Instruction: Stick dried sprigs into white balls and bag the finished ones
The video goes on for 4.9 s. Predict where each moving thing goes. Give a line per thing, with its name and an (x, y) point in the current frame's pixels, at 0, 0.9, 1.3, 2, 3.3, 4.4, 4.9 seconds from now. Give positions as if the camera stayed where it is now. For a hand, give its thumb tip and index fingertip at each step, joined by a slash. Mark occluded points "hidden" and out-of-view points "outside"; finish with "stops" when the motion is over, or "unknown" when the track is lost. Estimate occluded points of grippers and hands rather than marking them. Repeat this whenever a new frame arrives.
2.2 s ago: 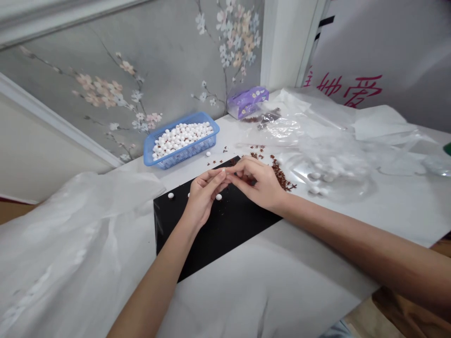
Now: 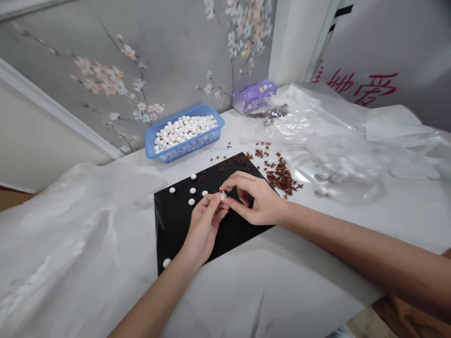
white ball: (223, 195) (180, 255) hidden hidden hidden hidden hidden
white ball: (167, 263) (167, 263) (193, 236) hidden hidden hidden hidden
left hand: (221, 195)/(223, 199) (190, 246)/(189, 243) (206, 228)/(206, 208) (205, 185)/(206, 182) (172, 102)/(167, 108) (27, 287)/(20, 290) unknown
right hand: (227, 200)/(224, 195) (230, 206)/(224, 191) (233, 201)/(224, 189) (230, 198)/(220, 187) (231, 188)/(221, 182) (232, 196)/(226, 190) (232, 197)/(226, 192)

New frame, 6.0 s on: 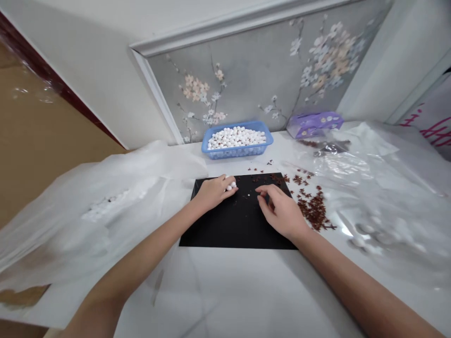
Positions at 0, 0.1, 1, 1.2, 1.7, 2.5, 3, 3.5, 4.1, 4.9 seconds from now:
white ball: hidden hidden (209, 198) (209, 200) (235, 203) (238, 205) (239, 206) (238, 209) (221, 154) hidden
brown dried sprig: hidden hidden hidden (287, 185) (250, 196) (244, 204) (242, 207) hidden hidden hidden
left hand: (237, 189)/(233, 185) (237, 191)/(236, 186) (210, 202)/(210, 195) (212, 202)/(212, 192) (235, 202)/(235, 198) (237, 209)/(238, 203) (239, 211)/(238, 206) (238, 214)/(237, 208) (222, 157)/(222, 155) (202, 172)/(202, 167)
right hand: (261, 198)/(256, 193) (259, 199)/(254, 194) (296, 189)/(293, 192) (290, 187)/(289, 189) (252, 195)/(252, 200) (244, 201)/(244, 209) (242, 204)/(247, 212) (241, 207)/(246, 214) (283, 186)/(290, 186) (290, 181)/(286, 184)

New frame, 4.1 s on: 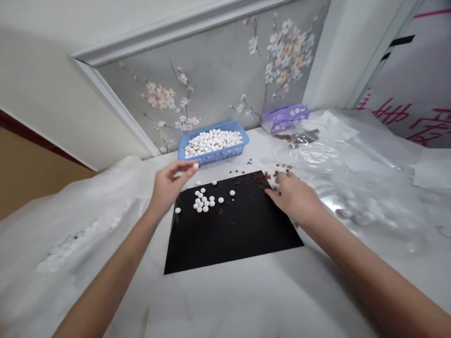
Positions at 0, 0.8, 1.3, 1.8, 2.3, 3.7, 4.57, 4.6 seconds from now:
white ball: hidden hidden (193, 186) (227, 216) (228, 219) (223, 212) (226, 217) (226, 217)
brown dried sprig: hidden (265, 178) (244, 191) (230, 211) (229, 214) stops
left hand: (196, 170)/(197, 166) (180, 187)/(180, 180) (195, 192)/(195, 186) (227, 220)/(228, 214) (227, 223)/(230, 216) (221, 216)/(222, 207) (225, 222)/(227, 214) (226, 223)/(227, 214)
right hand: (265, 187)/(272, 185) (270, 182)/(267, 185) (246, 192)/(246, 193) (231, 209)/(234, 216) (229, 213)/(232, 219) stops

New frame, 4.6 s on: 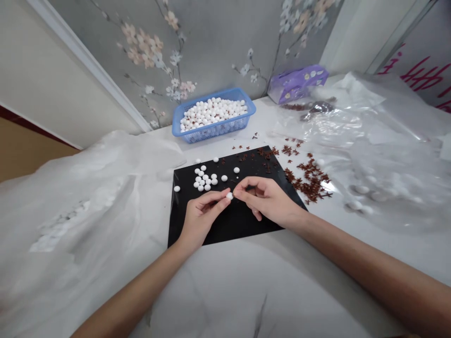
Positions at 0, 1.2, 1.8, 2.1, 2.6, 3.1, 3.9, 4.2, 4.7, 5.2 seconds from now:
white ball: (177, 189) (177, 189) (176, 189) (189, 190) (232, 206) (230, 206) (229, 208) (223, 199) (214, 197) (215, 199)
brown dried sprig: hidden hidden (268, 161) (254, 164) (232, 194) (230, 202) hidden hidden hidden hidden
brown dried sprig: hidden hidden hidden hidden hidden hidden hidden hidden (261, 166) (250, 169)
left hand: (229, 201)/(230, 192) (228, 202)/(230, 198) (179, 190)/(180, 185) (196, 192)/(195, 191) (230, 210)/(229, 207) (229, 211)/(228, 209) (228, 209)/(228, 209) (222, 200)/(221, 203) (211, 199)/(213, 197) (208, 190)/(209, 186)
right hand: (234, 192)/(237, 197) (282, 159)/(275, 156) (274, 160)/(272, 164) (261, 165)/(258, 168) (240, 196)/(236, 199) (238, 205)/(231, 204) (235, 212)/(228, 210) (258, 175)/(251, 163) (266, 165)/(264, 167) (256, 171)/(250, 172)

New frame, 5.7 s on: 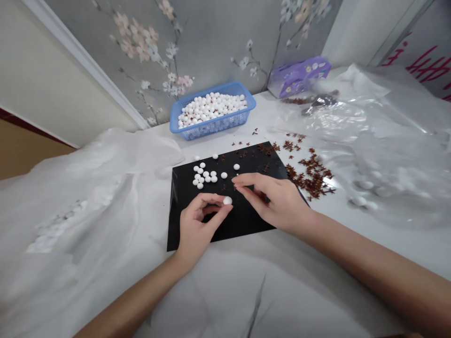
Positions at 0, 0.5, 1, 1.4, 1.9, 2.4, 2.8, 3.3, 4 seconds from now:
white ball: (228, 200) (228, 202) (227, 204) (227, 201) (227, 202) (208, 192) (207, 188) (217, 188) (217, 188)
white ball: (200, 186) (200, 186) (200, 186) (200, 186) (200, 186) (200, 185) (200, 185) (200, 184) (223, 199)
brown dried sprig: (233, 182) (231, 198) (228, 199) hidden hidden hidden hidden hidden hidden
brown dried sprig: hidden hidden hidden hidden hidden hidden (289, 165) (266, 156) (244, 176)
left hand: (229, 206)/(224, 200) (229, 209)/(226, 206) (227, 210)/(225, 207) (226, 208)/(225, 205) (227, 206)/(227, 204) (208, 192)/(207, 192) (204, 189)/(207, 187) (202, 187)/(200, 183) (222, 199)/(222, 195)
right hand: (245, 190)/(235, 184) (241, 200)/(236, 200) (235, 216)/(231, 200) (235, 209)/(233, 200) (234, 208)/(232, 201) (279, 161)/(282, 159) (296, 163)/(295, 170) (269, 156)/(269, 162) (244, 178)/(247, 167)

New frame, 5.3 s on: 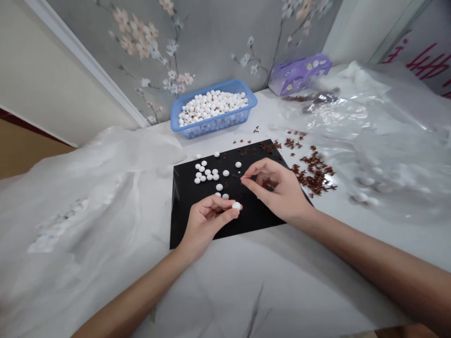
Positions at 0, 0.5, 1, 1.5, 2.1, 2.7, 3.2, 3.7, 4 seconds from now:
white ball: (237, 206) (359, 199) (354, 223) (354, 223) (354, 223) (354, 223) (354, 223) (354, 223) hidden
white ball: (197, 180) (197, 180) (197, 179) (198, 179) (232, 205) (230, 204) (229, 206) (223, 210) (222, 211)
brown dried sprig: (241, 179) (243, 178) (245, 176) (246, 175) (234, 196) (229, 201) hidden hidden hidden
left hand: (237, 210)/(234, 208) (352, 195)/(351, 201) (299, 156)/(297, 148) (198, 185)/(195, 181) (231, 210)/(228, 206) (229, 210)/(227, 206) (227, 210)/(226, 208) (224, 212)/(224, 214) (223, 217)/(225, 214)

